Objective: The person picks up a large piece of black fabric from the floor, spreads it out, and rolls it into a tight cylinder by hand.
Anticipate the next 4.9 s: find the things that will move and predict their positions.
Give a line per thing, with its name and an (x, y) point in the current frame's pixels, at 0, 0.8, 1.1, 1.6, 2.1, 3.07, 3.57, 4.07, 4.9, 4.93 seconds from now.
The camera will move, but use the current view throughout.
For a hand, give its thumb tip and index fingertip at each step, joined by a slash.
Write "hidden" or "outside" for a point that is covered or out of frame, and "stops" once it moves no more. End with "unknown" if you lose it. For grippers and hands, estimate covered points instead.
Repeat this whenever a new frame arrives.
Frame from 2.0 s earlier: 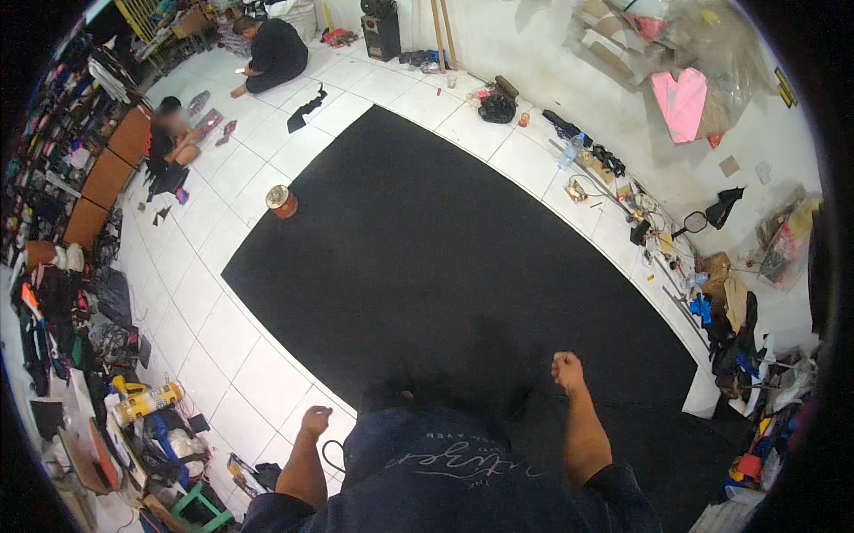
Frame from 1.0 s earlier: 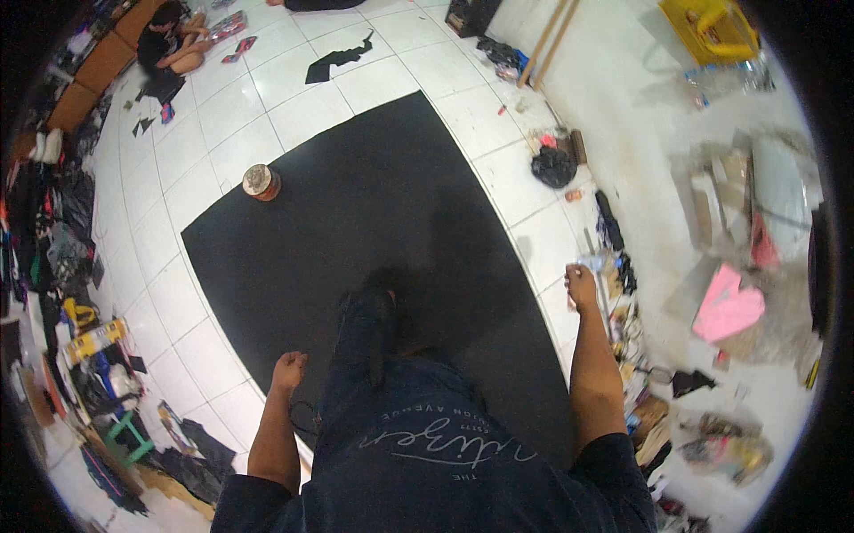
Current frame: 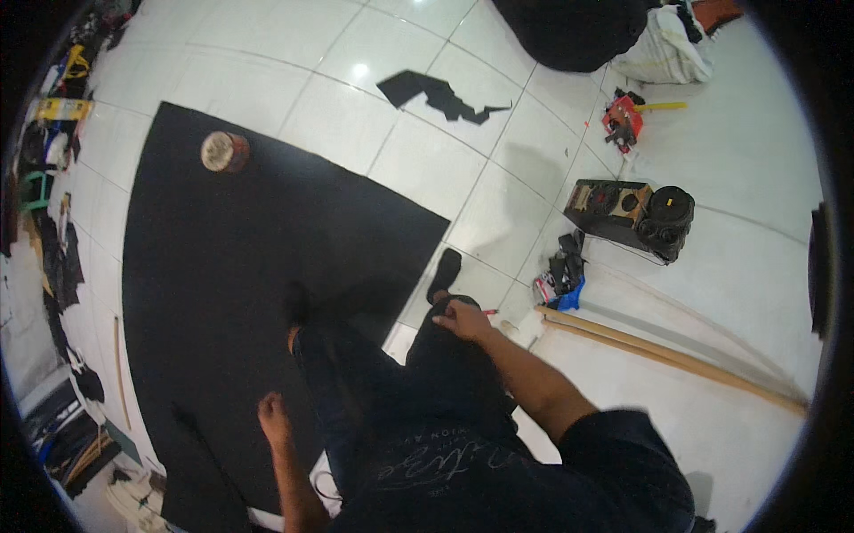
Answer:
large black fabric sheet: (240, 286) (314, 287) (315, 308) (322, 313) (326, 323) (220, 341) stops
left hand: (275, 397)/(280, 399) (471, 373)/(460, 374) (474, 365)/(465, 366) (479, 363)/(469, 363) (482, 362)/(471, 362) (472, 358)/(461, 362) (346, 379)/(349, 384) (327, 251)/(338, 254) (98, 106)/(103, 114) (105, 94)/(110, 101)
right hand: (437, 320)/(450, 315) (442, 229)/(452, 223) (446, 223)/(453, 220) (451, 220)/(458, 217) (443, 222)/(438, 210) (532, 278)/(535, 269) (536, 216)/(537, 214) (401, 26)/(407, 27) outside outside

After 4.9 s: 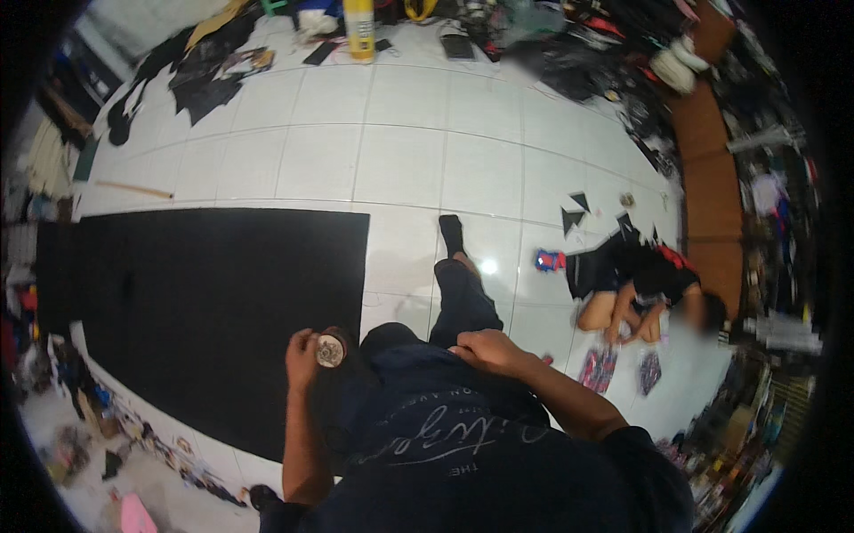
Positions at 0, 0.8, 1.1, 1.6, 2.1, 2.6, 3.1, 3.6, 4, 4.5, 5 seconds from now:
large black fabric sheet: (200, 313) (200, 313) (243, 277) (251, 271) (265, 268) (271, 267) stops
left hand: (316, 337)/(314, 333) (418, 316)/(417, 320) (350, 252)/(347, 251) (352, 234)/(352, 240) (343, 236)/(343, 240) (347, 234)/(348, 237) (347, 236)/(348, 239) (348, 237)/(349, 239) (344, 238)/(335, 232) (346, 231)/(350, 236) (345, 229)/(350, 235)
right hand: (453, 347)/(468, 349) (408, 280)/(406, 273) (359, 228)/(359, 210) (361, 225)/(363, 218) (361, 244)/(353, 238) (360, 239)/(356, 234) (359, 235)/(362, 233) (364, 225)/(367, 214) (363, 224)/(364, 218) (356, 228)/(360, 225) (353, 237)/(355, 232)

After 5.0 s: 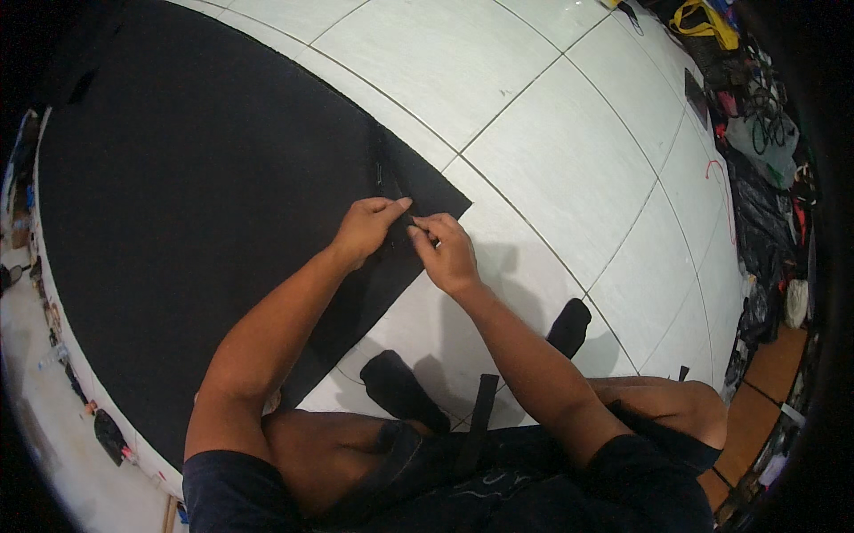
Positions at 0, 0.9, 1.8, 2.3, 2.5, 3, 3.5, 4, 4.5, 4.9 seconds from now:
left hand: (404, 201)/(404, 218) (391, 217)/(393, 196) (390, 214)/(387, 190) (399, 206)/(399, 205) (397, 203)/(391, 213) (397, 203)/(392, 216) (393, 196)/(392, 217) (392, 202)/(389, 208) (388, 207)/(389, 205) (386, 207)/(387, 201)
right hand: (409, 232)/(419, 223) (416, 233)/(427, 231) (431, 226)/(445, 232) (421, 223)/(445, 235) (422, 219)/(445, 233) (459, 205)/(474, 205) (416, 237)/(431, 228) (411, 245)/(418, 222) (430, 219)/(445, 230) (418, 242)/(420, 217)

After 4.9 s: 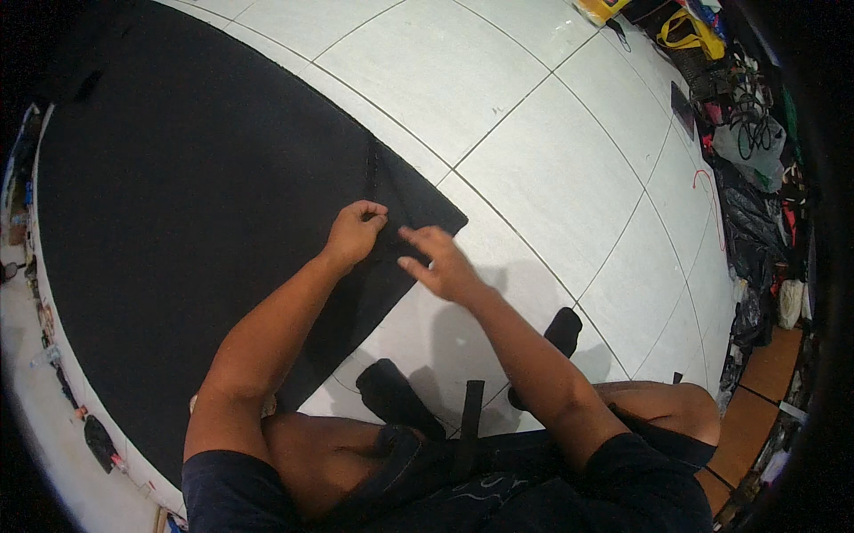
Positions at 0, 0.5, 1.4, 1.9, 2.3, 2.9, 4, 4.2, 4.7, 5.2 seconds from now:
right hand: (413, 252)/(416, 229) (423, 239)/(442, 249) (437, 229)/(458, 244) (401, 256)/(404, 245) (390, 259)/(394, 242) (446, 224)/(459, 223) (395, 266)/(398, 243) (405, 252)/(414, 249) (421, 246)/(439, 222) (409, 250)/(435, 250)

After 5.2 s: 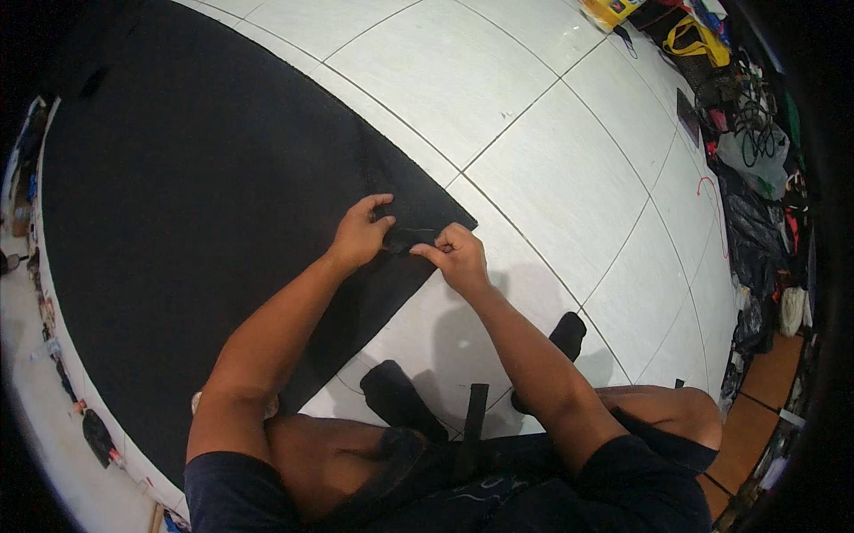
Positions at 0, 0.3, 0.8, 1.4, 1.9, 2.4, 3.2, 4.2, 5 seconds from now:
right hand: (416, 252)/(442, 252) (415, 249)/(439, 255) (418, 236)/(446, 248) (463, 217)/(474, 214) (426, 246)/(428, 240) (422, 248)/(441, 248) (417, 244)/(438, 251) (405, 260)/(408, 245) (403, 275)/(416, 239)

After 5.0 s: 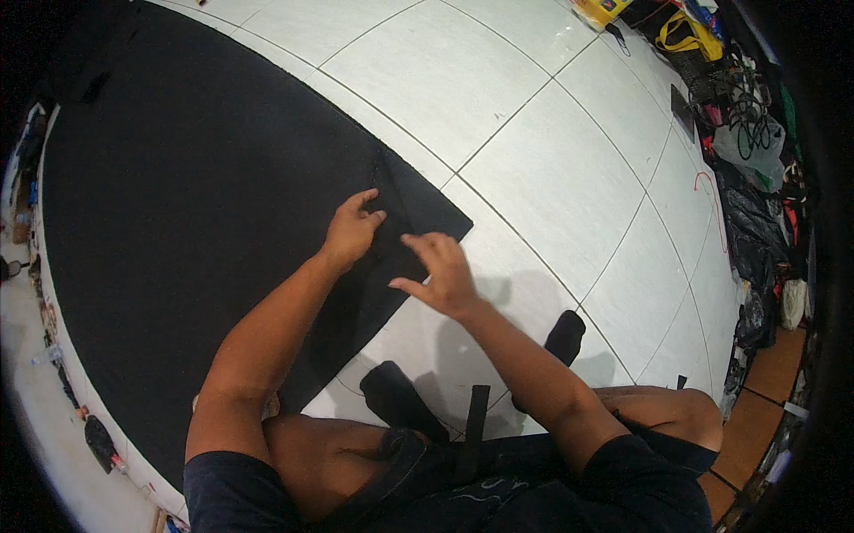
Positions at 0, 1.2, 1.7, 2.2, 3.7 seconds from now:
large black fabric sheet: (199, 193) (197, 191) (198, 194) (191, 192) (159, 164)
left hand: (384, 217)/(377, 195) (381, 215)/(372, 195) (378, 216)/(370, 196) (374, 226)/(362, 192) (204, 478)/(203, 443)
right hand: (403, 275)/(415, 239) (407, 254)/(424, 244) (433, 246)/(458, 227) (493, 214)/(501, 212) (706, 321)/(696, 299)

